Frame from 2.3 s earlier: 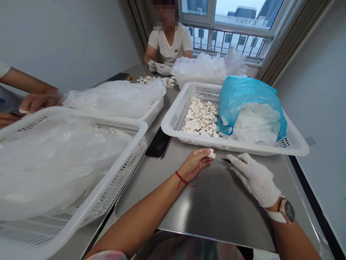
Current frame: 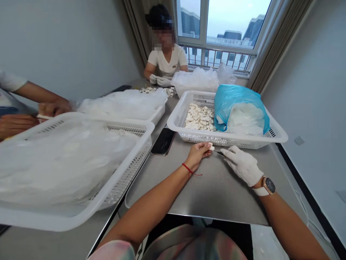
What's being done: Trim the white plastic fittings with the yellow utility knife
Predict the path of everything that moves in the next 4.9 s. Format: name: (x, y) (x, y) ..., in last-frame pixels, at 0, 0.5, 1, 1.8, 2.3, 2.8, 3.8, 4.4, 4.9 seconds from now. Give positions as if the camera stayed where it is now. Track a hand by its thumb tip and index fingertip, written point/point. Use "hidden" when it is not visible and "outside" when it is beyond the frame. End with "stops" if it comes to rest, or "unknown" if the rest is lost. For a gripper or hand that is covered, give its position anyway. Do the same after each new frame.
left hand: (213, 145)/(212, 146) (213, 144)/(212, 145) (213, 145)/(212, 145) (212, 146)/(212, 144) (211, 148)/(211, 145) (211, 148)/(212, 144) (211, 150)/(210, 148) (213, 151)/(212, 145) (213, 153)/(215, 149)

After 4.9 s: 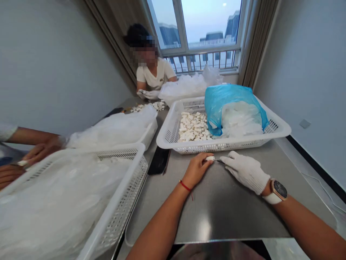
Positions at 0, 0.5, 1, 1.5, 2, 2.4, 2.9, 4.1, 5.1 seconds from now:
left hand: (213, 162)/(215, 158) (213, 164)/(214, 161) (211, 163)/(212, 160) (211, 161)/(212, 159) (209, 160)/(211, 160) (210, 156)/(208, 153) (210, 158)/(210, 153) (208, 159)/(213, 156) (209, 156)/(208, 154)

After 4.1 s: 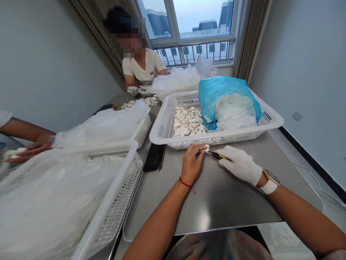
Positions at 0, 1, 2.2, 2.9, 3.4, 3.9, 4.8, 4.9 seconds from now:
yellow and black utility knife: (218, 156) (220, 151) (218, 155) (217, 156) (222, 154) (219, 153) (224, 152) (223, 152)

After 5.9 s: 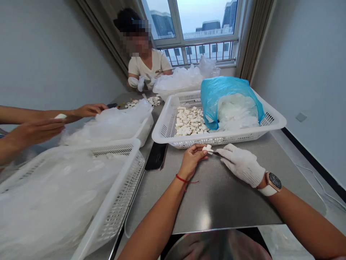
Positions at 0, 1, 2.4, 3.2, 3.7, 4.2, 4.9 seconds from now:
small white plastic fitting: (208, 149) (208, 149) (205, 156) (207, 155) (205, 153) (203, 152) (209, 154)
yellow and black utility knife: (218, 155) (221, 156) (217, 157) (218, 160) (218, 159) (225, 153) (230, 152)
left hand: (209, 152)/(206, 147) (209, 151)/(207, 147) (207, 149)/(202, 153) (206, 149)/(202, 154) (204, 147)/(201, 152) (202, 147)/(200, 152) (208, 151)/(206, 154)
right hand: (223, 158)/(217, 152) (223, 158)/(218, 150) (223, 159)/(217, 153) (220, 163)/(215, 156) (221, 163)/(216, 156) (230, 154)/(226, 150) (226, 151)/(222, 146)

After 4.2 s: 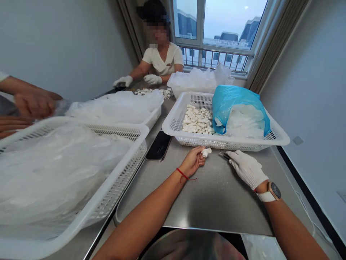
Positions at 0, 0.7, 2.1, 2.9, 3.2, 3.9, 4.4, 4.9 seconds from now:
small white plastic fitting: (207, 152) (212, 156) (221, 156) (220, 161) (218, 156) (225, 168) (222, 163) (222, 162)
yellow and black utility knife: (227, 157) (233, 157) (253, 172) stops
left hand: (206, 148)/(204, 152) (212, 153)/(209, 155) (220, 160)/(219, 151) (224, 164)/(220, 160) (220, 160)/(214, 158) (225, 170)/(228, 166) (217, 169)/(223, 164) (212, 169)/(220, 163)
right hand: (231, 160)/(227, 155) (229, 156)/(225, 151) (224, 159)/(223, 161) (224, 160)/(225, 167) (229, 156)/(228, 157) (226, 156)/(231, 162) (220, 164)/(223, 168) (217, 164)/(217, 162)

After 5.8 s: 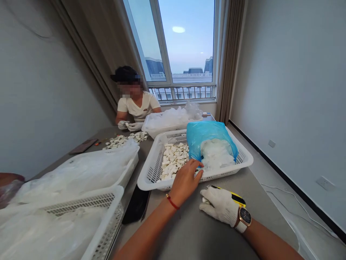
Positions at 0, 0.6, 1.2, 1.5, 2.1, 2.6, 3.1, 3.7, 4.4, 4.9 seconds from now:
small white plastic fitting: (205, 200) (204, 197) (207, 197) (209, 198) (216, 187) (207, 206) (197, 230) hidden hidden hidden
small translucent plastic bag: hidden (216, 159) (214, 157) (201, 163) (189, 218) (194, 226) (188, 240) (229, 239) outside hidden
left hand: (201, 172)/(205, 169) (211, 167)/(217, 165) (208, 159)/(204, 161) (190, 162)/(186, 159) (176, 240)/(191, 232) (191, 251)/(200, 253) outside/(173, 229) (218, 245)/(222, 228) (299, 251)/(301, 229) (226, 240)/(233, 229)

